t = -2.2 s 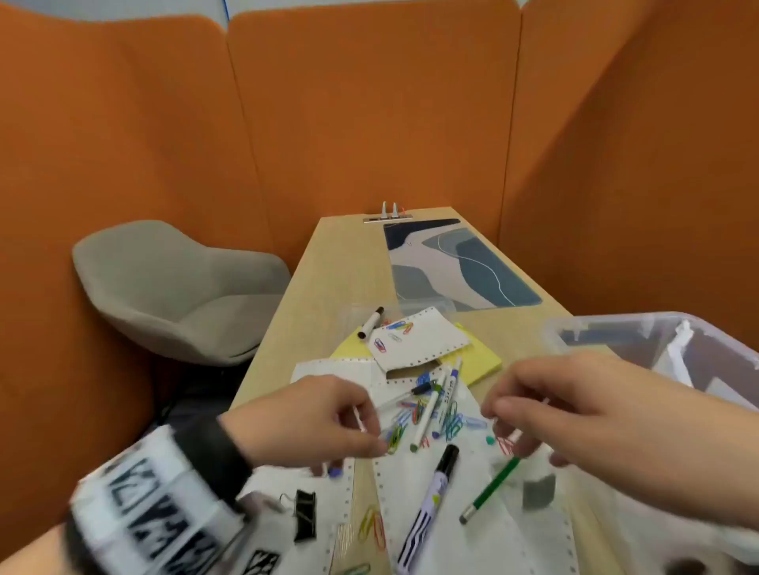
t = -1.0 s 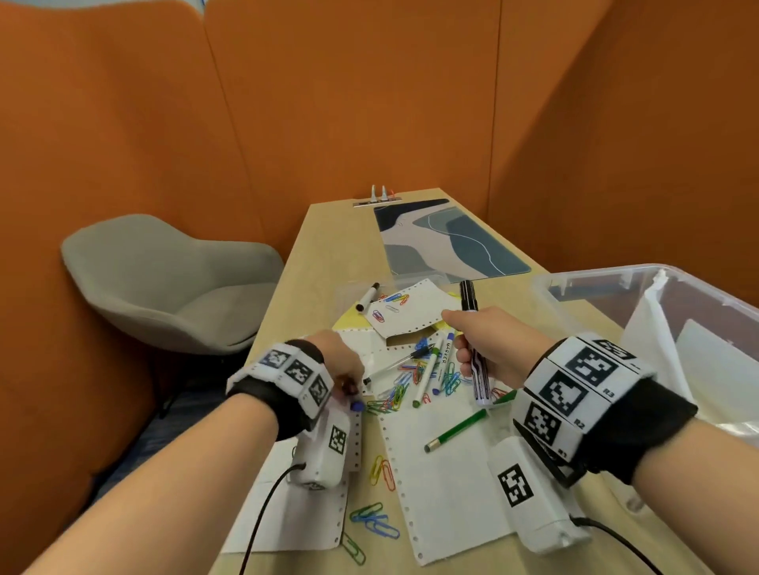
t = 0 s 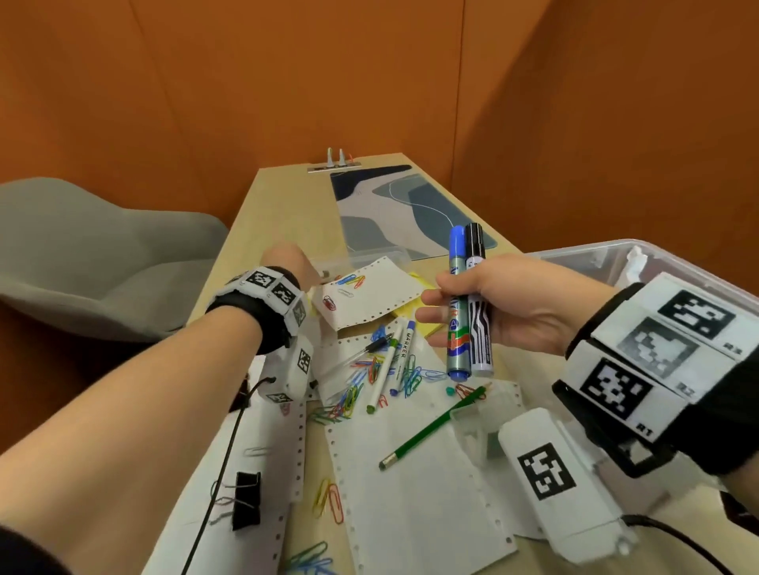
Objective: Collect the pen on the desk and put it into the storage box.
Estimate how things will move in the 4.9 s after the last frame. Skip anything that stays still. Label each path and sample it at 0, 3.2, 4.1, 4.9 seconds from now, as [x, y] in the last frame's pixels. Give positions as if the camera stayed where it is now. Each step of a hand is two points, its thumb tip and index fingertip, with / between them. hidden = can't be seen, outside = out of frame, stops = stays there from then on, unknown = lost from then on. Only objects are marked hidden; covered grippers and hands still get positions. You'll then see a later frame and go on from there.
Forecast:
blue-capped marker: [458, 302] [628, 360] hidden hidden
white pen with green band: [382, 377] [382, 377] [435, 303] [404, 328]
clear pen with black grip: [358, 354] hidden hidden [336, 319]

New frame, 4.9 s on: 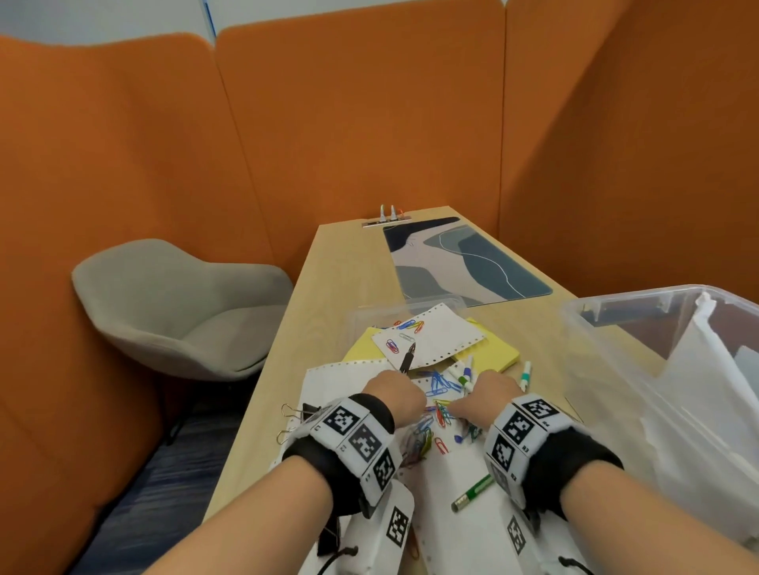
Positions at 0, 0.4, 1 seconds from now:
white pen with green band: [466, 372] [512, 347] [496, 339]
white pen with blue band: [468, 387] [534, 340] [506, 334]
white pen with teal band: [524, 377] [523, 367] [520, 350]
clear pen with black grip: [407, 360] [465, 377] [439, 399]
green pencil: [473, 492] [473, 492] [461, 395]
left hand: [407, 405]/[404, 419] [492, 460]/[460, 435] [435, 431]/[440, 447]
right hand: [453, 406]/[477, 405] [522, 385]/[534, 375] [505, 368]/[515, 390]

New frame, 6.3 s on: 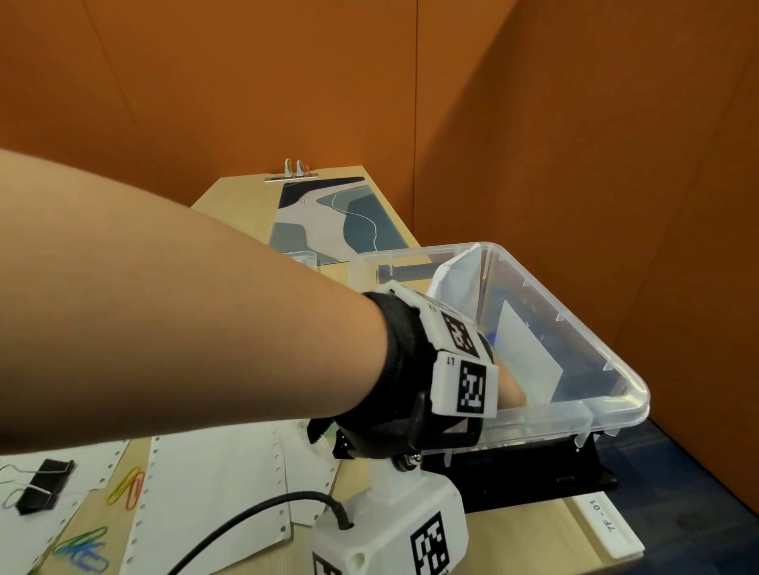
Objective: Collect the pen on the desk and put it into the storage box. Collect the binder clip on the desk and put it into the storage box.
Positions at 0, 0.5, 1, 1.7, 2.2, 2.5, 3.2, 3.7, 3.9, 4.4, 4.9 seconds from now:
black binder clip: [44, 486] [44, 486] [44, 486] [131, 380] [163, 370] [178, 372] [212, 374] [207, 387] [182, 398] [210, 413] [190, 420]
black binder clip: hidden [80, 379] [80, 379] [80, 379] [80, 379] [80, 379] [80, 386] [132, 338] [136, 327] [116, 357] [95, 391]

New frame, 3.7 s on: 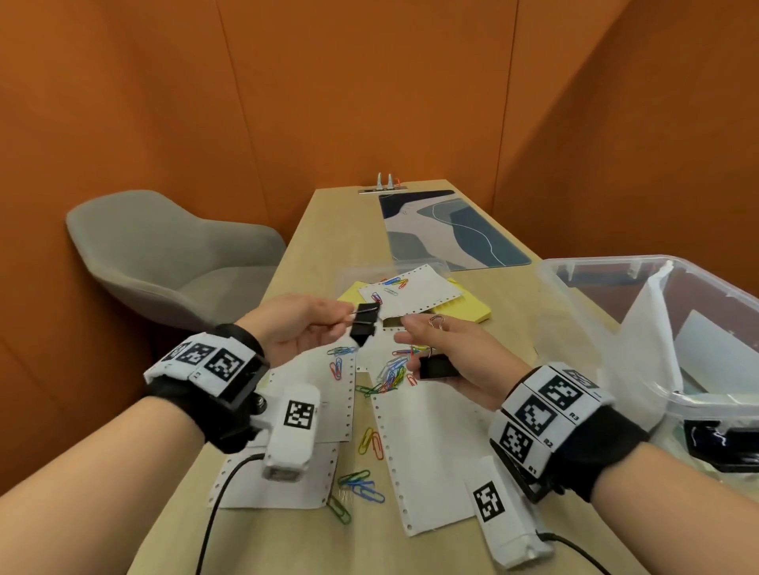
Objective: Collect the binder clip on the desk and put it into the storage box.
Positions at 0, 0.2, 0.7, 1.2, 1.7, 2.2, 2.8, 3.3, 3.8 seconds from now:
black binder clip: [438, 366] [432, 372] [438, 388] [444, 390] [454, 372] [449, 378] [451, 368] [453, 372] [459, 388]
black binder clip: [364, 322] [393, 312] [385, 335] [376, 360] [390, 400] [398, 371] [390, 356] [400, 356] [451, 373]
left hand: [342, 315]/[353, 314] [372, 309]/[385, 302] [431, 330]/[428, 333] [409, 324]/[415, 337] [426, 377]/[371, 372] [411, 348]/[369, 346] [407, 324]/[413, 332] [403, 309]/[406, 307] [453, 331]/[441, 323]
right hand: [400, 318]/[396, 324] [396, 310]/[374, 326] [415, 352]/[410, 367] [394, 339]/[385, 348] [431, 334]/[421, 345] [399, 319]/[394, 348] [401, 326]/[395, 319] [406, 326]/[411, 346] [463, 274]/[404, 348]

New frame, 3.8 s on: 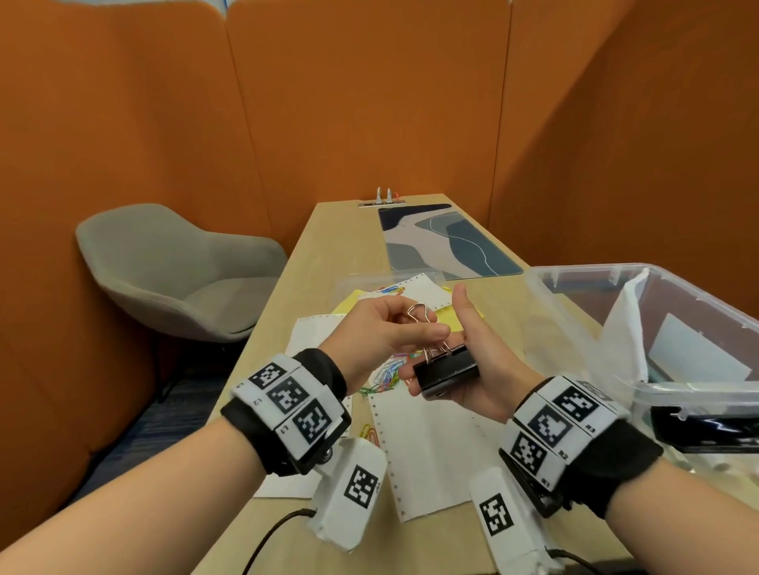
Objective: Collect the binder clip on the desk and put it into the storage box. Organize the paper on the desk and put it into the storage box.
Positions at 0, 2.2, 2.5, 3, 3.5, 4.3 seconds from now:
long white perforated paper: [291, 480] [291, 480] [291, 480] [291, 480] [313, 422] [304, 288]
white perforated sheet: [427, 451] [427, 451] [427, 451] [427, 451] [427, 453] [439, 320]

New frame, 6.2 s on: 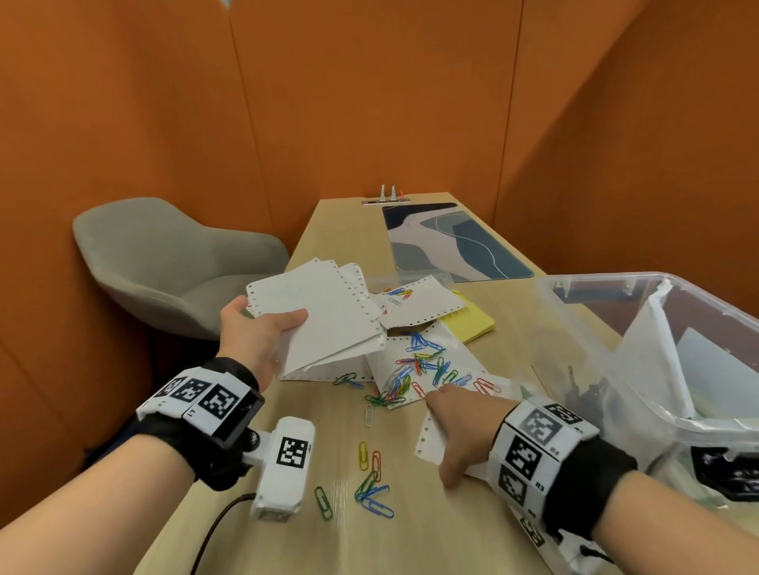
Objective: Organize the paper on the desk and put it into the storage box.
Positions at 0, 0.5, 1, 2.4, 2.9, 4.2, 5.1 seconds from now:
long white perforated paper: [314, 314] [311, 314] [360, 335] [339, 287] [351, 293] [405, 282] [433, 286]
white perforated sheet: [359, 338] [365, 313] [397, 381] hidden hidden hidden hidden
white perforated sheet: [457, 427] [442, 359] [454, 323] [402, 308] hidden hidden hidden
white perforated sheet: [417, 302] [417, 302] hidden [443, 280] hidden hidden hidden
white perforated sheet: [423, 362] [423, 362] [423, 362] [423, 362] [423, 362] [436, 347] [447, 358]
white perforated sheet: [330, 371] [330, 371] [330, 371] [330, 371] [330, 371] [330, 371] [345, 332]
left hand: [308, 312]/[264, 293] [307, 312]/[283, 292] [346, 321]/[357, 321] [328, 281]/[334, 279] [342, 283]/[345, 278] [366, 283]/[344, 270] [317, 337]/[306, 335]
right hand: [442, 478]/[433, 411] [441, 361]/[416, 356] [478, 293]/[481, 268] [446, 280]/[450, 274] [441, 301]/[447, 317] [440, 291]/[443, 272] [473, 300]/[468, 298]

